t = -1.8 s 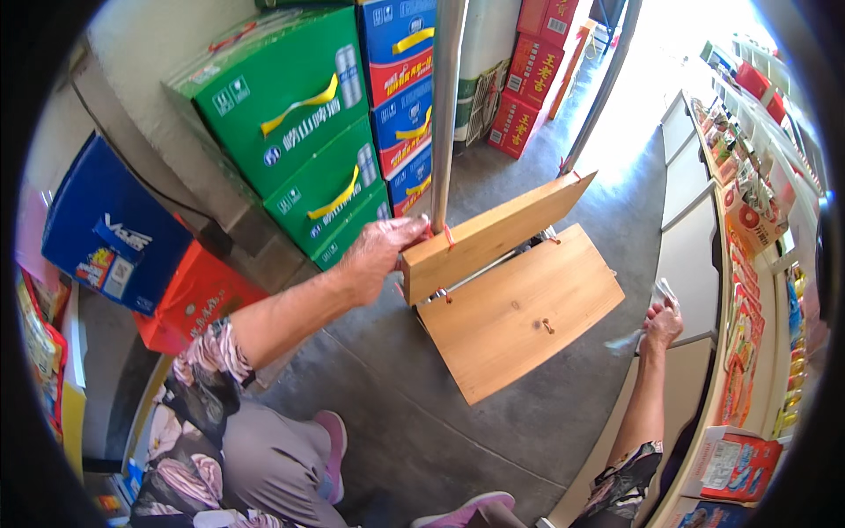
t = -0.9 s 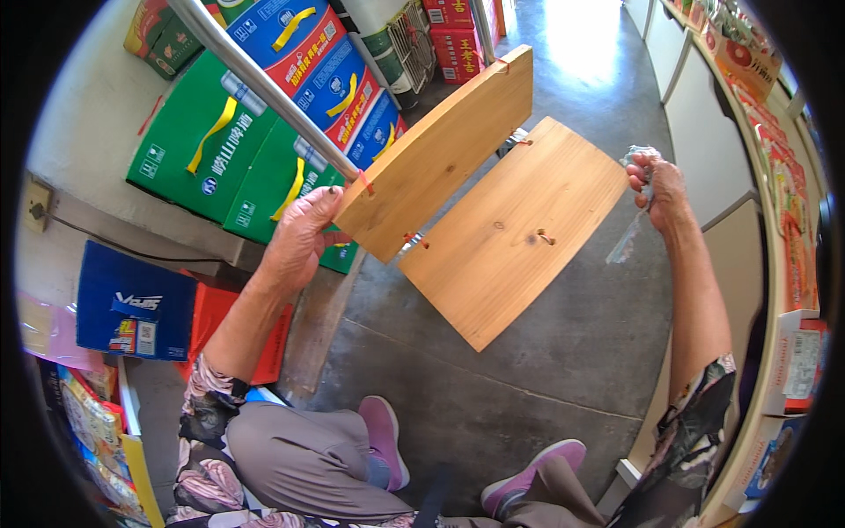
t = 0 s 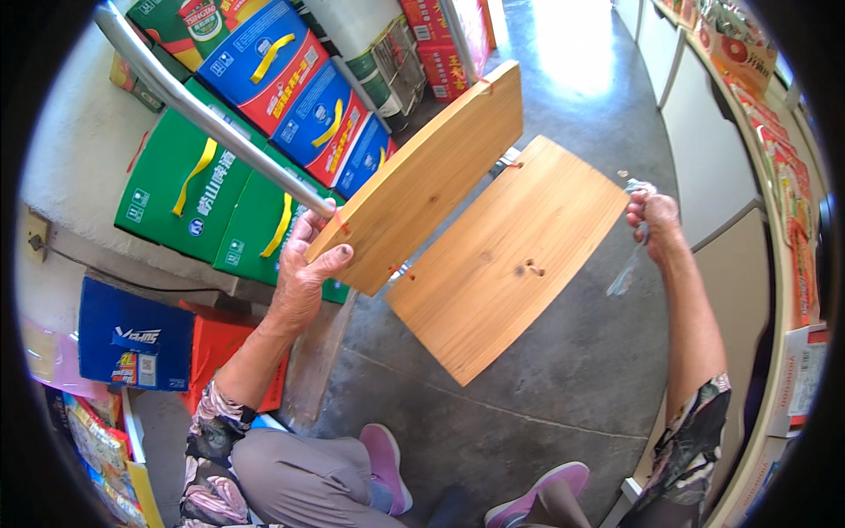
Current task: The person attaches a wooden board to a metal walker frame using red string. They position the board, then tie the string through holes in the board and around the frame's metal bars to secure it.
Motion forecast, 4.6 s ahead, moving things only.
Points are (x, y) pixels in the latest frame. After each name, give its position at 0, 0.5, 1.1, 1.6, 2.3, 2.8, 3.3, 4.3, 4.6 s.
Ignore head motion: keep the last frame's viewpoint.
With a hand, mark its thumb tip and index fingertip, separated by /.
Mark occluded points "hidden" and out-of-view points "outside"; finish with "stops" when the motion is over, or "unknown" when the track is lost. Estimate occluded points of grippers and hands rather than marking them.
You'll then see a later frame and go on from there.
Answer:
metal trolley with wooden boards: (462, 218) (461, 214) (453, 200) (448, 210) (445, 225) (473, 217) (468, 209) (470, 201) (469, 201)
crumpled white plastic strip: (640, 199) (636, 202) (597, 206) (598, 208) (605, 235) (619, 272) (614, 275) (622, 355) (621, 362)
left hand: (349, 245)/(337, 211) (340, 234)/(335, 211) (337, 221)/(302, 180) (344, 209)/(331, 187) (328, 201)/(322, 179) (359, 162)/(352, 148) (377, 144)/(373, 133) (387, 216)/(369, 210) (389, 192)/(387, 208)
right hand: (643, 192)/(633, 197) (642, 196)/(630, 202) (591, 207)/(585, 215) (594, 204)/(587, 221) (597, 234)/(588, 256) (609, 276)/(594, 286) (605, 276)/(592, 299) (613, 254)/(606, 285) (613, 260)/(606, 286)

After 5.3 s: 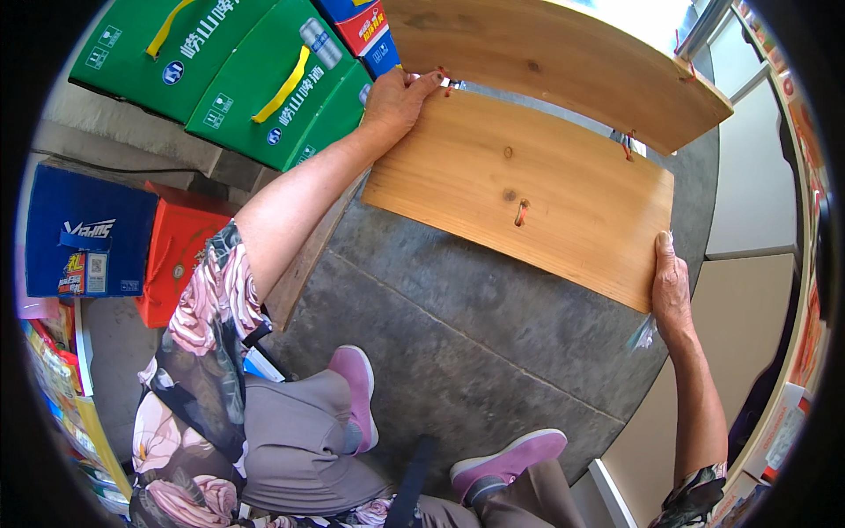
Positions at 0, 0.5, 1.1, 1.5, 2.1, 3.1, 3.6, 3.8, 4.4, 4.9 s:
crumpled white plastic strip: (644, 333) (641, 324) (656, 238) (655, 239) (661, 241) (712, 190) (693, 192) (684, 195) (685, 196) (669, 223)
left hand: (438, 75)/(423, 89) (428, 85)/(437, 91) (423, 98)/(418, 83) (435, 110)/(425, 91) (436, 106)/(423, 111) (458, 162)/(461, 119) (547, 179)/(562, 136) (546, 183)/(561, 137) (528, 208)/(535, 146) (448, 211)/(461, 155)
right hand: (666, 230)/(643, 251) (657, 229)/(637, 253) (642, 238)/(635, 238) (650, 236)/(636, 247) (658, 230)/(637, 248) (696, 187)/(685, 192) (682, 195)/(671, 201) (675, 196)/(663, 201) (676, 199)/(666, 204) (667, 219)/(653, 227)

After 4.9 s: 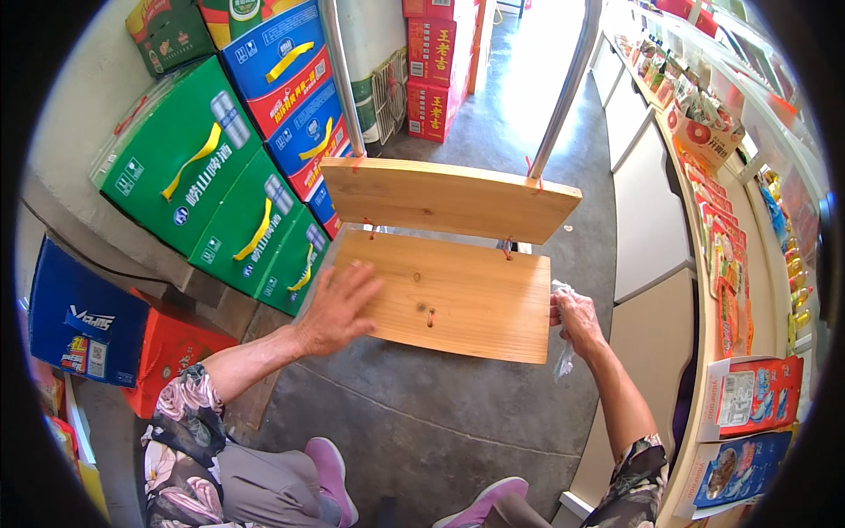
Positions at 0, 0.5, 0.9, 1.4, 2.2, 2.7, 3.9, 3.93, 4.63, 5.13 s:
metal trolley with wooden boards: (440, 243) (440, 242) (441, 241) (441, 305) (440, 297) (427, 302) (429, 299) stops
crumpled white plastic strip: (562, 293) (556, 283) (563, 295) (508, 419) (554, 353) (537, 332) (515, 303) stops
left hand: (372, 327)/(377, 281) (356, 315)/(380, 293) (343, 298)/(373, 280) (329, 278)/(361, 268) (361, 238)/(386, 229) (377, 266)/(377, 249) (451, 291)/(452, 301) (451, 289)/(453, 300) (441, 291)/(441, 302) (408, 271)/(408, 280)
right hand: (559, 291)/(549, 301) (537, 289)/(529, 297) (544, 294)/(535, 301) (549, 340)/(542, 346) (562, 307)/(544, 316) (513, 356)/(505, 347) (492, 311)/(480, 303) stops

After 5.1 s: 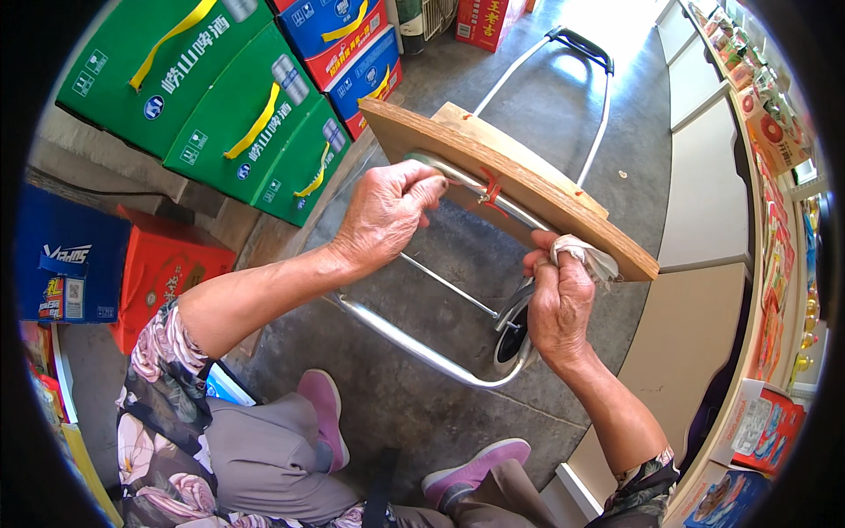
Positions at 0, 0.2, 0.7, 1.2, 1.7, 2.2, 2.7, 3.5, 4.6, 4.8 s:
metal trolley with wooden boards: (475, 218) (476, 217) (491, 217) (475, 217) (471, 222) (492, 219) (485, 226) (511, 223) (501, 217) (493, 213)
crumpled white plastic strip: (581, 253) (577, 252) (561, 254) (567, 252) (595, 262) (700, 258) (625, 292) (621, 248) (607, 306) (609, 307)
left hand: (451, 182)/(447, 194) (472, 181)/(459, 179) (483, 181)/(473, 188) (453, 157)/(459, 177) (461, 221)/(461, 204) (380, 152)/(389, 146) (367, 136)/(374, 124) unknown
right hand: (544, 257)/(535, 240) (537, 259)/(531, 241) (525, 255)/(518, 244) (534, 255)/(521, 242) (563, 265)/(546, 254) (669, 264)/(656, 253) (626, 257)/(615, 264) (608, 254)/(604, 261) (615, 246)/(609, 253) (619, 254)/(612, 265)

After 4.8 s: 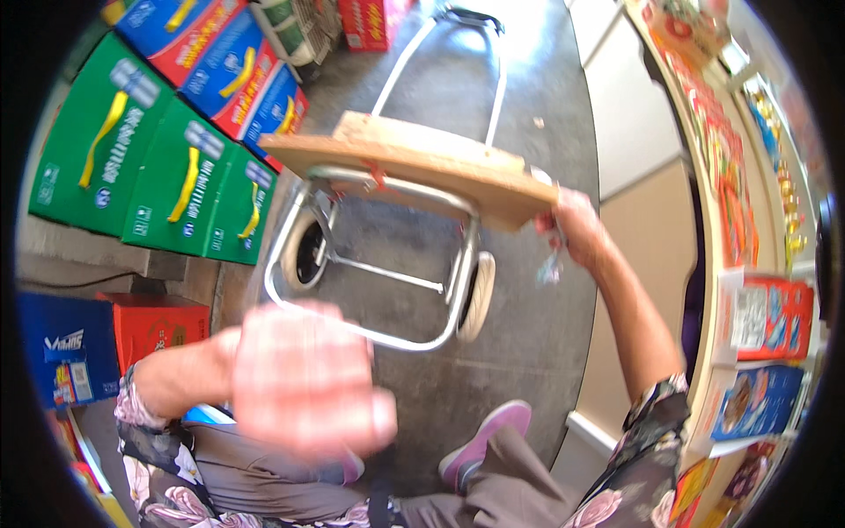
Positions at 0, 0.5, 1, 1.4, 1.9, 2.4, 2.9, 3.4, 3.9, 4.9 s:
metal trolley with wooden boards: (403, 198) (413, 201) (408, 200) (402, 198) (397, 200) (402, 199) (400, 194) (396, 195) (389, 194) (372, 200)
crumpled white plastic strip: (552, 251) (547, 246) (549, 150) (501, 112) (501, 115) (507, 105) (492, 107) (562, 158) (539, 168) (514, 230)
left hand: (358, 412)/(373, 402) (281, 193)/(278, 190) (319, 228)/(322, 221) (315, 226)/(320, 221) (311, 228)/(314, 216) (313, 224)/(314, 220) (309, 225)/(312, 213) (300, 224)/(304, 205) (296, 226)/(295, 205) (298, 222)/(294, 200)
right hand: (545, 197)/(542, 210) (549, 179)/(539, 183) (564, 144)/(551, 144) (519, 158)/(528, 163) (504, 161)/(515, 161) (515, 154)/(526, 150) (512, 153)/(515, 152) (549, 144)/(536, 148) (521, 179)/(518, 180) (462, 170)/(462, 175)

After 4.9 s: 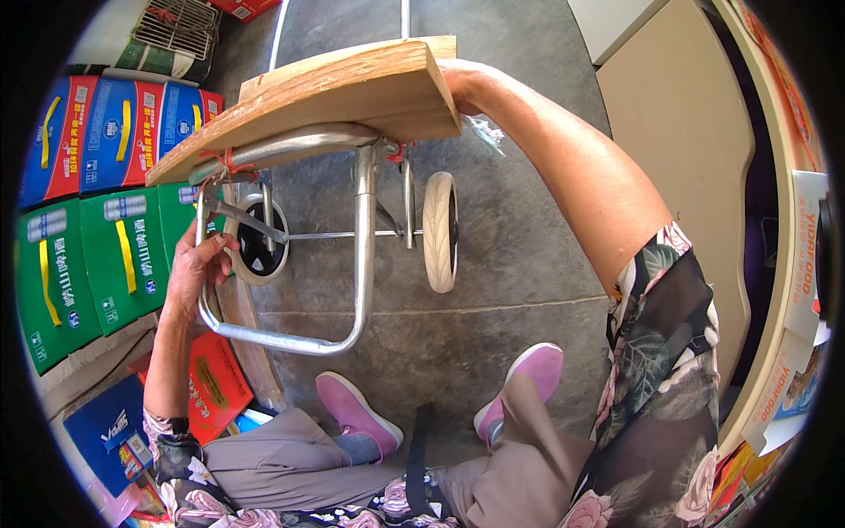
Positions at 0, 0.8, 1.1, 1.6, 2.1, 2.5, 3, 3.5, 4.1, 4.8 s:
metal trolley with wooden boards: (317, 156) (345, 179) (355, 178) (341, 120) (372, 13) (379, 24) (351, 20) stops
crumpled white plastic strip: (483, 132) (410, 33) (415, 37) outside hidden hidden outside (295, 314) (349, 322) (561, 352)
left hand: (221, 233)/(219, 208) (243, 317)/(235, 298) (258, 321)/(250, 309) (293, 263)/(288, 256) (304, 249)/(295, 230) (310, 231)/(308, 207) (320, 265)/(331, 239) (291, 324)/(331, 298) (350, 344)/(353, 339) (391, 363)/(407, 337)
right hand: (384, 84)/(391, 90) (415, 7)/(415, 23) (415, 13)/(413, 26) outside unknown

